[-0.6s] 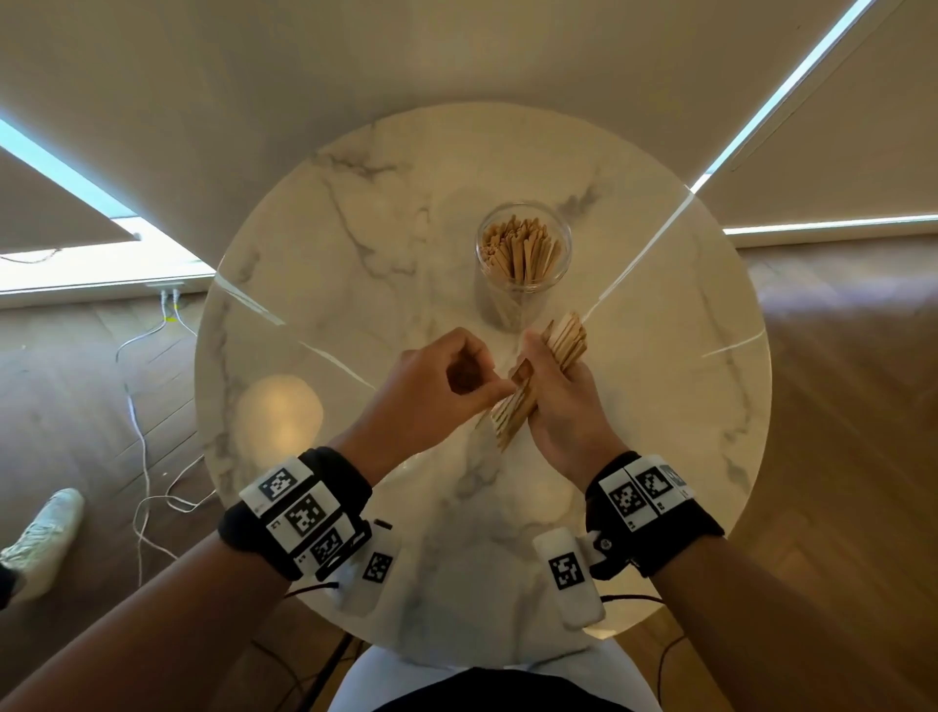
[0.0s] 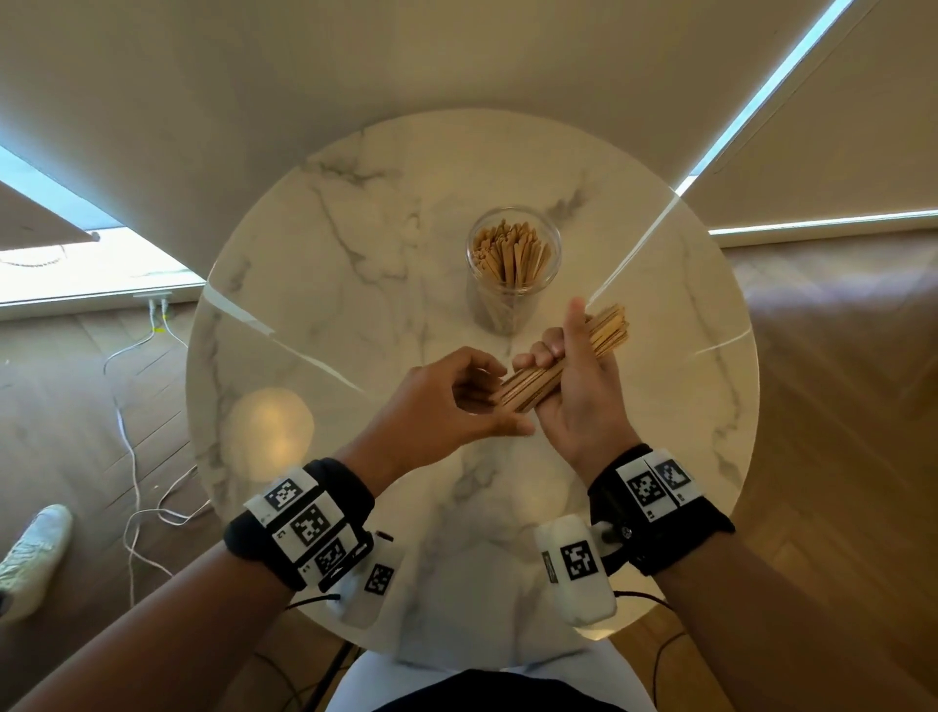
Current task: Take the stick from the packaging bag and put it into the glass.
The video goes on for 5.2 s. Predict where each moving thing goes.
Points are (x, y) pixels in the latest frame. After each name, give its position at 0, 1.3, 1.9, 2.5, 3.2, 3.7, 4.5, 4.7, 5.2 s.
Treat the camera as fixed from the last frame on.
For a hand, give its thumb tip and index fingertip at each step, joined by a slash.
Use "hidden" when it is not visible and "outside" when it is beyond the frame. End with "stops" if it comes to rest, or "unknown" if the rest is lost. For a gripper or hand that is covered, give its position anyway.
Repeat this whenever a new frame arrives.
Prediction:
bundle of thin wooden sticks: (561, 361) (527, 224) (517, 256) hidden hidden hidden hidden hidden hidden
left hand: (531, 429)/(504, 375) (520, 291)/(480, 223) (514, 292)/(475, 222) (512, 298)/(474, 220) (511, 297)/(479, 223) (511, 298)/(478, 223) (511, 297)/(479, 223) (512, 299)/(480, 224) (507, 301)/(469, 213)
right hand: (574, 302)/(568, 328) (484, 217)/(508, 220) (503, 226)/(486, 229) (512, 261)/(498, 269) (506, 273)/(484, 270) (524, 239)/(515, 241) (522, 238)/(501, 244) (528, 268)/(522, 287) (525, 247)/(491, 250)

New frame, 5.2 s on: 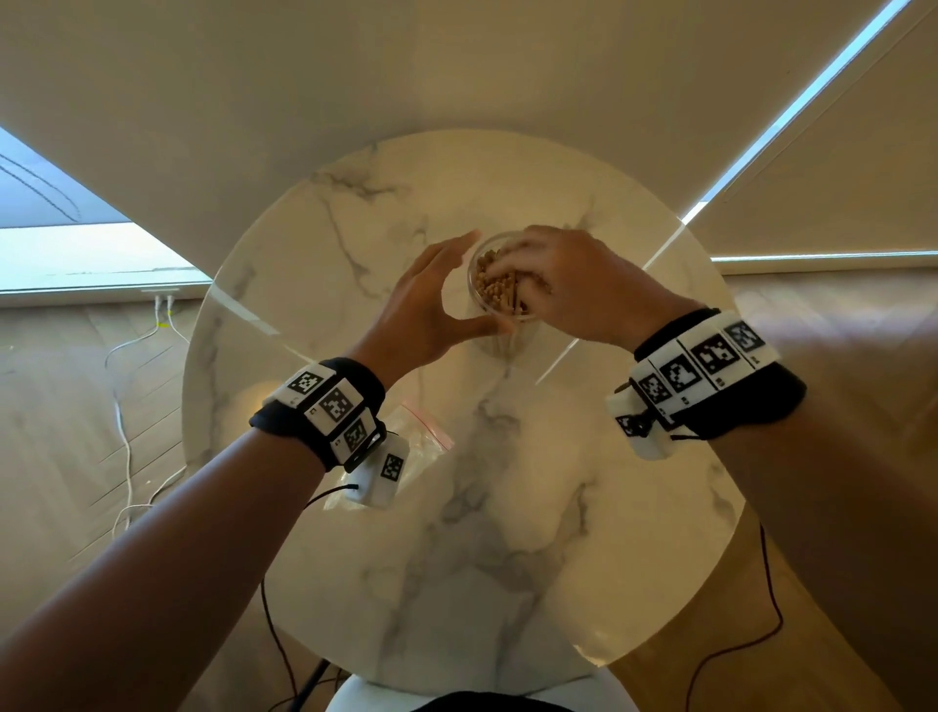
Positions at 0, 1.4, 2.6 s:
clear zip bag with red strip: (405, 452) (283, 252) (281, 249)
left hand: (507, 328)/(474, 237) (300, 284)/(309, 259) (297, 294)/(306, 257)
right hand: (528, 276)/(494, 277) (433, 500)/(426, 473) (426, 512)/(423, 506)

